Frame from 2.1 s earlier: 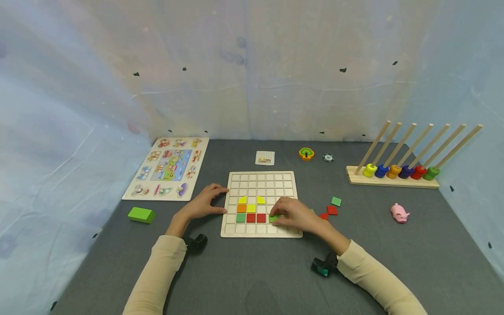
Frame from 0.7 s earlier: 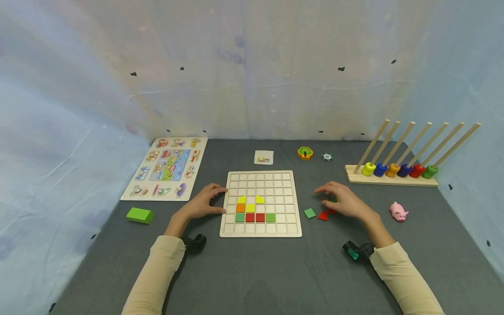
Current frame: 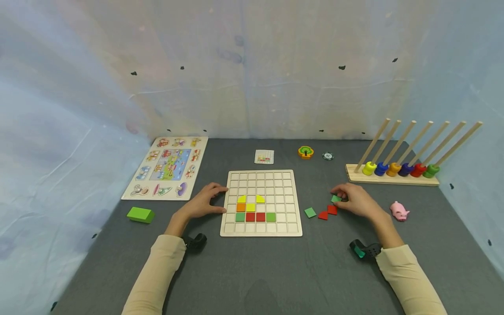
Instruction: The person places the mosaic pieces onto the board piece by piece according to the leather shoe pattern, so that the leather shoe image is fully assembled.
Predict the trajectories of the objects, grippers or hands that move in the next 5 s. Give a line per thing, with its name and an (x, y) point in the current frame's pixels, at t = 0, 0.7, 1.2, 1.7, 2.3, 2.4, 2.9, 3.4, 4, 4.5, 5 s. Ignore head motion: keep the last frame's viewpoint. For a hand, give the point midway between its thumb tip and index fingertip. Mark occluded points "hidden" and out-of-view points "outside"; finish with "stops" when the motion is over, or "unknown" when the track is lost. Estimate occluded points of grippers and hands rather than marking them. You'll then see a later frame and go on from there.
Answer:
green square tile: (336, 199) (293, 209) (283, 217) stops
green square tile: (310, 213) (310, 213) (310, 213) (310, 213) (310, 213) (310, 213) (310, 212) (296, 208) (268, 210) (260, 209) (259, 208)
right hand: (331, 198) (288, 209) (278, 220) (280, 218) (307, 210) (310, 212) (305, 213) (290, 210) (262, 212) (259, 214) (258, 212)

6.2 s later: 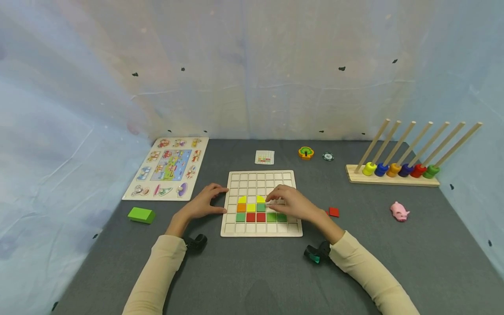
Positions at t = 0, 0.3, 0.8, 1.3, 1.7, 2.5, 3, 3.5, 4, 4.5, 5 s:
red square tile: (334, 212) (334, 212) (334, 212) (334, 212) (333, 212) (333, 212) (300, 204) (273, 208) stops
right hand: (265, 205) (283, 201) (309, 205) (327, 210) (330, 213) (328, 212) (294, 206) (267, 209) (268, 212) (275, 206) (304, 206)

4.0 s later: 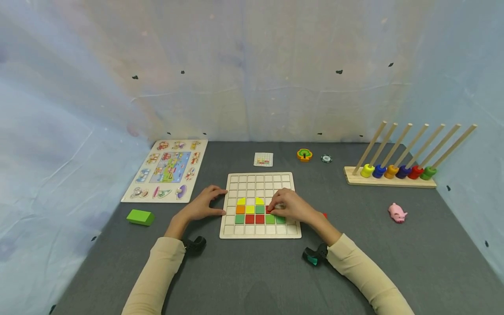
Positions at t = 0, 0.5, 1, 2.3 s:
red triangular tile: (325, 215) (325, 215) (325, 215) (296, 208)
right hand: (267, 213) (274, 207) (303, 207) (293, 207)

